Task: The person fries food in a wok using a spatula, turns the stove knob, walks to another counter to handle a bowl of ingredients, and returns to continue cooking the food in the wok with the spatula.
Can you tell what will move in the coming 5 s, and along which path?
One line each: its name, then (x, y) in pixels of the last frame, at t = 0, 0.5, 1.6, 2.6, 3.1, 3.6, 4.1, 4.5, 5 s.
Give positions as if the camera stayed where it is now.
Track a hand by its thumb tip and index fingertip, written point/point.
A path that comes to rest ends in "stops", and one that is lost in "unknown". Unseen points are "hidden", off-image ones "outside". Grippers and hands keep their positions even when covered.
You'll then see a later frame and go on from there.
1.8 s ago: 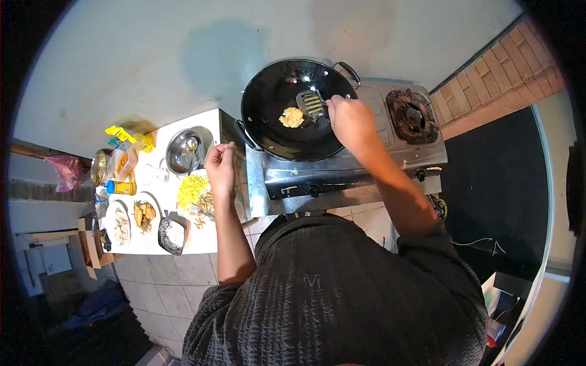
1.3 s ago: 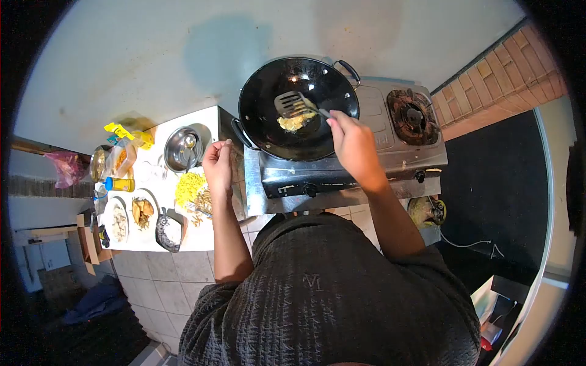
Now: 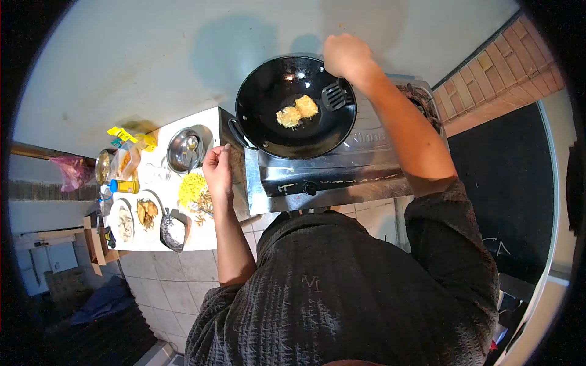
slotted spatula: (338, 84) (332, 97) (298, 99) (298, 99) (299, 109) (314, 88) (313, 100) (310, 103) (303, 102)
pale round fritter: (288, 117) (288, 117) (291, 115) (301, 112) stops
golden yellow fritter: (306, 107) (301, 108) (283, 93) (285, 123) stops
left hand: (226, 147)/(229, 151) (221, 148)/(223, 152) (222, 143)/(224, 147) (216, 146)/(218, 149) (222, 144)/(224, 148) (221, 158)/(224, 162) (226, 179)/(229, 182) (221, 186)/(223, 189) (207, 188)/(210, 191)
right hand: (338, 57)/(335, 56) (351, 73)/(349, 71) (298, 70)/(300, 73) (315, 91)/(322, 96) (322, 113)/(325, 107) (355, 109)/(345, 113) (344, 126)/(342, 114) (340, 129)/(339, 113) (330, 122)/(329, 104)

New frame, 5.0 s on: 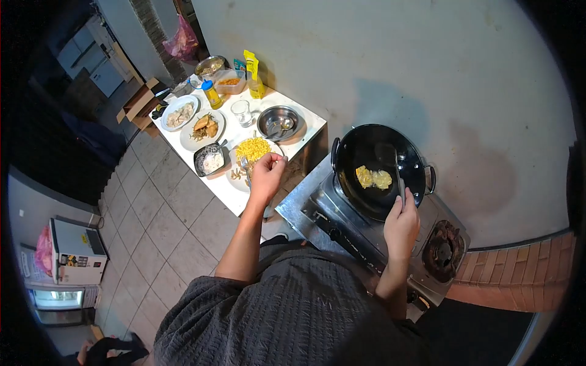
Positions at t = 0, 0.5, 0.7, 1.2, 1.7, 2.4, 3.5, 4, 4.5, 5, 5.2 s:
slotted spatula: (397, 172) (399, 162) (403, 163) (400, 167) (391, 175) (378, 182) (387, 175) (399, 168) (402, 162) (396, 164) (400, 172)
left hand: (285, 159)/(283, 162) (287, 159)/(285, 162) (287, 158)/(286, 162) (289, 160)/(288, 164) (280, 176)/(279, 180) (232, 191)/(232, 195) (236, 190)/(234, 190) (287, 169)/(285, 169) (327, 149)/(326, 151) (319, 148)/(318, 149) (325, 152)/(324, 153)
right hand: (401, 198)/(409, 189) (405, 193)/(402, 186) (410, 192)/(406, 186) (407, 195)/(404, 190) (393, 203)/(389, 197) (379, 208)/(377, 201) (394, 207)/(393, 198) (412, 191)/(408, 186) (413, 190)/(409, 186) (412, 180)/(410, 179) (415, 190)/(416, 190)

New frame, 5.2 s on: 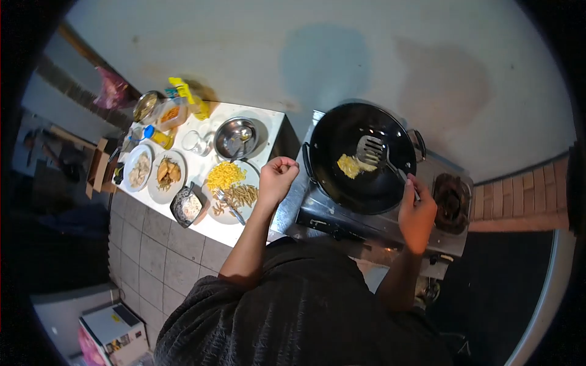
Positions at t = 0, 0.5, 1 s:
slotted spatula: (388, 165) (387, 175) (379, 175)
pale round fritter: (365, 165) (365, 165) (356, 155)
left hand: (297, 167)/(296, 168) (297, 158)/(297, 158) (302, 154)/(301, 160)
right hand: (412, 183)/(411, 178) (400, 194)/(403, 190) (400, 195)/(399, 193)

